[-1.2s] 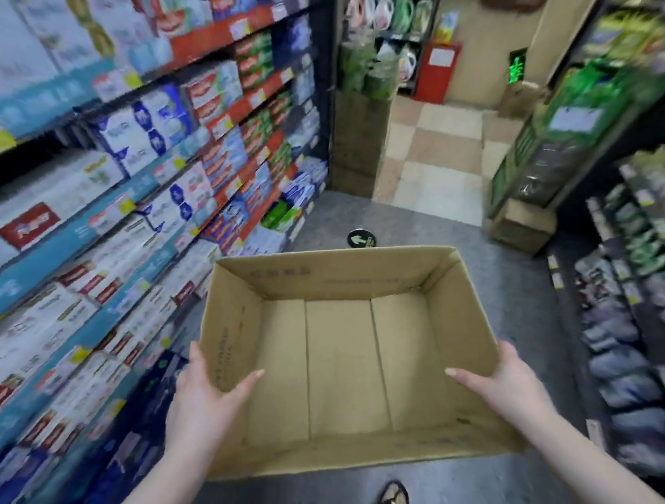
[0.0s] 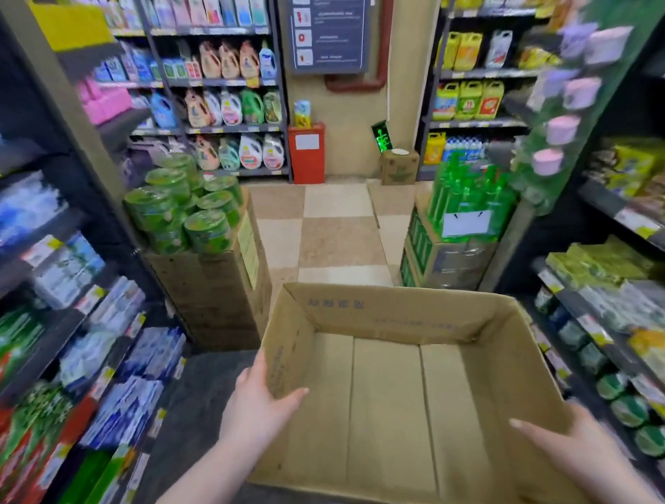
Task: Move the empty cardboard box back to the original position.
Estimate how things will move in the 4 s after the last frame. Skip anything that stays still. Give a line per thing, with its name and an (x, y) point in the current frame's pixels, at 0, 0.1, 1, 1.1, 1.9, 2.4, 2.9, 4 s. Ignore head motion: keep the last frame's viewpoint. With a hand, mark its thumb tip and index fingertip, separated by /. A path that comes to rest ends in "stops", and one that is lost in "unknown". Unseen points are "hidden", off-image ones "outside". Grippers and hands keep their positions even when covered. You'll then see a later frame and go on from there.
empty brown cardboard box: (400, 400) (399, 345) (353, 164) (351, 159) (305, 137) (274, 150) (268, 203) (269, 237)
left hand: (307, 378)/(265, 334) (321, 332)/(279, 301) (314, 161)/(288, 157) (314, 156)/(290, 152) (283, 141)/(261, 144) (260, 157)/(242, 162) (265, 214)/(253, 223) (271, 249)/(259, 257)
right hand: (497, 415)/(533, 413) (490, 347)/(516, 346) (391, 160)/(407, 161) (386, 153)/(401, 153) (325, 129)/(332, 129) (290, 142)/(291, 143) (276, 191)/(273, 192) (280, 225)/(277, 225)

